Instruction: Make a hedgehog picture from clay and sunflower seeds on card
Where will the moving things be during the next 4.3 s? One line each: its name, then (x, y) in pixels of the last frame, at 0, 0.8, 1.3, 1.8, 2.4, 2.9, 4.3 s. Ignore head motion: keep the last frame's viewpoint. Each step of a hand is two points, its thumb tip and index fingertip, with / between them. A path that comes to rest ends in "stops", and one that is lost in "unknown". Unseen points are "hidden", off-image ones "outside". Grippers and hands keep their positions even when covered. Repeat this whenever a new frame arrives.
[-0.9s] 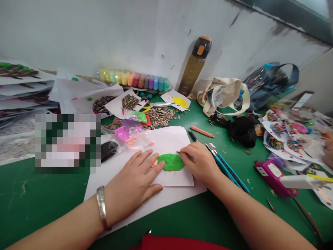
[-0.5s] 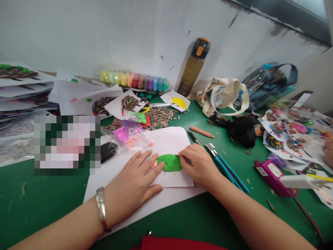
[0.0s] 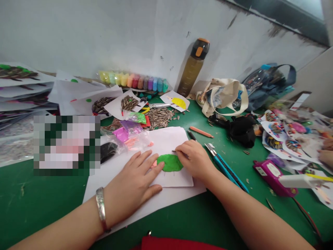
dark sunflower seed: (174, 151) (168, 153) (163, 155) (160, 155) hidden hidden (170, 155)
right hand: (179, 152)/(175, 156) (171, 152)/(168, 155) (166, 153)/(163, 156) (163, 152)/(160, 156) (161, 154)/(158, 159) (161, 154)/(156, 158) (174, 153)/(171, 157)

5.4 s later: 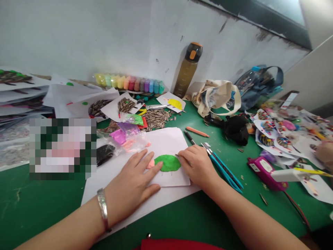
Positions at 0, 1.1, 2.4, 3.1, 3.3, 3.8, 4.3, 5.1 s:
white card with green and pink clay hedgehog: (168, 165) (167, 165) (164, 161) stops
dark sunflower seed: (177, 155) (179, 160) (177, 163) (174, 165) (173, 167) (172, 166) (169, 166) (163, 168)
left hand: (157, 184)/(162, 165) (157, 184)/(162, 166) (156, 181)/(157, 160) stops
right hand: (180, 156)/(177, 158) (182, 159)/(181, 163) (179, 159)/(176, 162) (178, 163)/(176, 166) (177, 163)/(175, 167) (175, 163)/(174, 169) (173, 164)/(172, 170) (168, 165)/(169, 173)

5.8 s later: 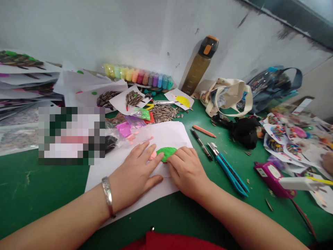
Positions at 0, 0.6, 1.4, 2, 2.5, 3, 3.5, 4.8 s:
white card with green and pink clay hedgehog: (166, 156) (165, 155) (169, 156) (169, 156) (171, 154) (176, 152) (174, 152) (173, 151)
dark sunflower seed: hidden hidden (176, 159) (177, 159) (182, 152) stops
left hand: (161, 176)/(163, 156) (161, 176)/(163, 155) (161, 176)/(167, 158) (160, 175)/(168, 161) (163, 180)/(166, 157) (171, 174)/(174, 156) (175, 176)/(178, 154) (175, 176)/(177, 156)
right hand: (171, 162)/(171, 168) (169, 161)/(170, 167) (179, 158)/(176, 161) (180, 157)/(178, 161) (187, 152)/(183, 155) (188, 150)/(184, 152) stops

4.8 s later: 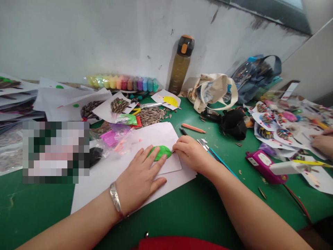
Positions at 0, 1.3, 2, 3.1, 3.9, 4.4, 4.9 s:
right hand: (177, 150)/(173, 153) (174, 155)/(173, 159) (174, 156)/(173, 159) (177, 158)/(169, 152) (176, 161)/(165, 146) (176, 159)/(163, 145) (180, 157)/(173, 155)

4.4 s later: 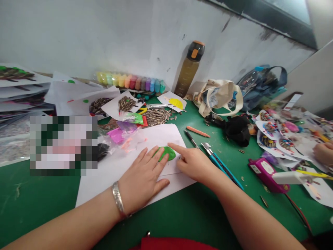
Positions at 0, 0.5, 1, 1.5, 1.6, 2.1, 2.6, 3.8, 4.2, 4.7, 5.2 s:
dark sunflower seed: hidden (179, 155) hidden hidden hidden hidden hidden (173, 159) (173, 156) (173, 155) (165, 158)
left hand: (168, 181)/(169, 157) (167, 180)/(168, 155) (160, 172)/(163, 154) (162, 178)/(165, 157) stops
right hand: (181, 160)/(168, 146) (184, 159)/(177, 156) (183, 155)/(178, 158) (184, 154)/(179, 156) (184, 153)/(178, 154) (169, 161)/(169, 166) (170, 158)/(169, 163) (175, 157)/(174, 161) (176, 156)/(176, 160) (176, 156)/(174, 159) (168, 158)/(167, 161)

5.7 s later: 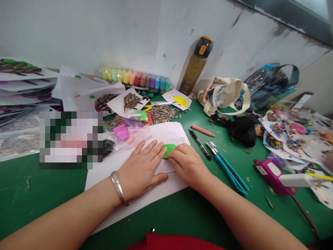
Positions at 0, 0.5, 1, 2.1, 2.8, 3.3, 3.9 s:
right hand: (171, 156)/(170, 161) (172, 157)/(172, 163) (178, 155)/(175, 159) (180, 155)/(177, 159) (175, 156)/(175, 161) (181, 153)/(178, 157) (180, 154)/(178, 158)

